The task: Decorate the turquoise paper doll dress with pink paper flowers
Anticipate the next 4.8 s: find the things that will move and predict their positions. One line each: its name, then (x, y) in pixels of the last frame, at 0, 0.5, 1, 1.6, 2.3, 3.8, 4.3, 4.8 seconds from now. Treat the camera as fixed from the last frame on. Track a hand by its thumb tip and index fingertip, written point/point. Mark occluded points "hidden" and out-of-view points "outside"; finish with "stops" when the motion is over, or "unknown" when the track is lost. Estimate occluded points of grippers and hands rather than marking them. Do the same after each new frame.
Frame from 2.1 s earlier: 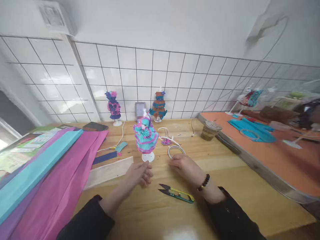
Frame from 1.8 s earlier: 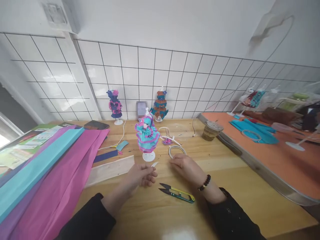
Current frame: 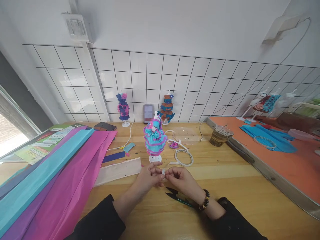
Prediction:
yellow and black thread snips: (181, 199) (183, 199) (184, 200) (174, 182) (173, 177) (171, 173) (175, 169) (177, 166)
short strip of white tape: (163, 172) (162, 170) (162, 169) (161, 170) (159, 168) (162, 170) (166, 177) (165, 179)
left hand: (167, 175)/(162, 164) (165, 172)/(161, 164) (164, 170)/(161, 165) (162, 168)/(163, 166) (158, 166)/(162, 165) (167, 178)/(168, 170) (167, 177)/(169, 172) (166, 177)/(169, 174)
right hand: (165, 175)/(164, 179) (177, 204)/(177, 194) (179, 197)/(183, 201) (172, 174)/(173, 184) (173, 183)/(174, 183) (170, 177)/(167, 175) (171, 173)/(170, 173) (172, 171)/(171, 170)

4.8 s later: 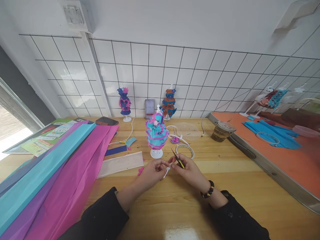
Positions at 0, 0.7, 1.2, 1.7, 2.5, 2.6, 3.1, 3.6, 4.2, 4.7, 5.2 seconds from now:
yellow and black thread snips: (178, 160) (178, 163) (174, 167) (174, 166) (173, 168) (173, 168) (174, 171) (174, 172) (173, 181) (172, 182) (175, 180)
short strip of white tape: (166, 172) (166, 167) (168, 169) (168, 169) (168, 170) (168, 170) (167, 175) (166, 175) (164, 172) (170, 159) hidden
left hand: (168, 170)/(170, 168) (167, 167)/(167, 161) (167, 169)/(169, 163) (167, 170)/(170, 163) (166, 172)/(167, 162) (166, 171)/(166, 162) (164, 165)/(163, 158) (168, 172)/(164, 159) (166, 169)/(162, 157) (161, 169)/(167, 160) (161, 169)/(168, 162)
right hand: (173, 165)/(173, 164) (179, 165)/(184, 173) (174, 168)/(181, 176) (174, 167)/(180, 175) (173, 169)/(179, 176) (173, 170)/(178, 176) (172, 176)/(172, 176) (171, 178)/(172, 174) (170, 192)/(167, 183) (169, 188)/(172, 184) (171, 165)/(170, 165)

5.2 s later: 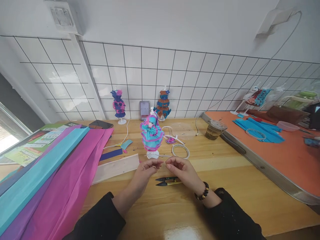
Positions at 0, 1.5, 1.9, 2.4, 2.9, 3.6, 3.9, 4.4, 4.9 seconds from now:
turquoise and pink paper dress on white mannequin stand: (152, 135) (154, 134) (152, 134) (148, 138) (143, 139) stops
left hand: (157, 171)/(164, 163) (152, 118)/(149, 106) (152, 109)/(154, 107) (140, 122)/(143, 119) (134, 127)/(137, 124) (134, 130)/(138, 126) (133, 130)/(136, 126) (135, 130)/(137, 127) (135, 131)/(137, 127)
right hand: (167, 166)/(166, 166) (169, 147)/(167, 146) (167, 147)/(164, 146) (160, 142)/(163, 129) (148, 151)/(142, 137) (152, 150)/(147, 138) (152, 151)/(152, 131) (153, 151)/(146, 137) (152, 149)/(147, 137)

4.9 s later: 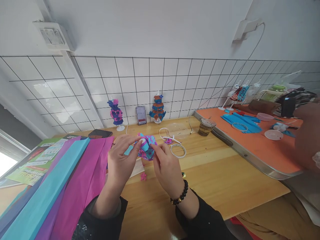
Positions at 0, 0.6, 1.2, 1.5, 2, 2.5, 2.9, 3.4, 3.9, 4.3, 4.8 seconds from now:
left hand: (141, 143)/(142, 140) (141, 146)/(143, 142) (139, 147)/(141, 144) (139, 148)/(141, 145) (137, 148)/(138, 144) (132, 147)/(135, 144) (131, 146)/(133, 141) (130, 144)/(131, 140) (131, 145)/(134, 140) (133, 148)/(132, 134) (131, 147)/(130, 131)
right hand: (156, 155)/(150, 145) (154, 153)/(149, 144) (152, 153)/(147, 147) (152, 154)/(146, 147) (150, 155)/(143, 148) (146, 155)/(140, 147) (145, 153)/(141, 149) (146, 153)/(141, 147) (143, 157)/(137, 147) (140, 159)/(135, 146) (139, 162)/(134, 147)

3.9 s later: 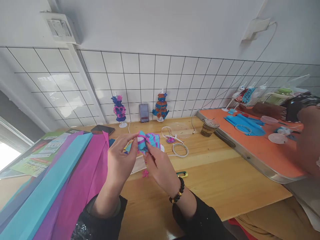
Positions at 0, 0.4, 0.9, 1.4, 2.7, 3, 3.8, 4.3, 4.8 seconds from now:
turquoise and pink paper dress on white mannequin stand: (148, 142) (146, 142) (147, 143) (144, 143) (143, 141) (148, 140) (158, 140) (152, 135) (153, 134)
left hand: (137, 141)/(139, 136) (138, 144)/(138, 130) (136, 143)/(135, 127) (132, 142)/(132, 127) (132, 134)/(127, 117) (138, 125)/(133, 107) (157, 121)/(155, 100) (149, 118)/(144, 100) (150, 116)/(144, 99)
right hand: (148, 153)/(142, 144) (144, 155)/(140, 142) (143, 159)/(139, 143) (151, 151)/(146, 141) (153, 141)/(151, 131) (159, 136)/(160, 126) (157, 130)/(158, 110) (166, 151)/(166, 148) (164, 152)/(163, 155)

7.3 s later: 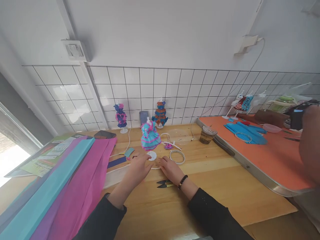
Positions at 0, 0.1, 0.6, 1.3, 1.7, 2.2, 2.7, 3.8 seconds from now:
left hand: (150, 162)/(151, 158) (149, 169)/(151, 163) (147, 171)/(150, 168) (140, 148)/(139, 145) (149, 122)/(148, 116) (148, 118)/(149, 119) stops
right hand: (162, 167)/(157, 160) (163, 166)/(157, 160) (162, 165)/(157, 160) (162, 144)/(161, 142) (154, 135)/(153, 133) (154, 133)/(152, 131) (153, 132)/(152, 130) (153, 132)/(152, 127)

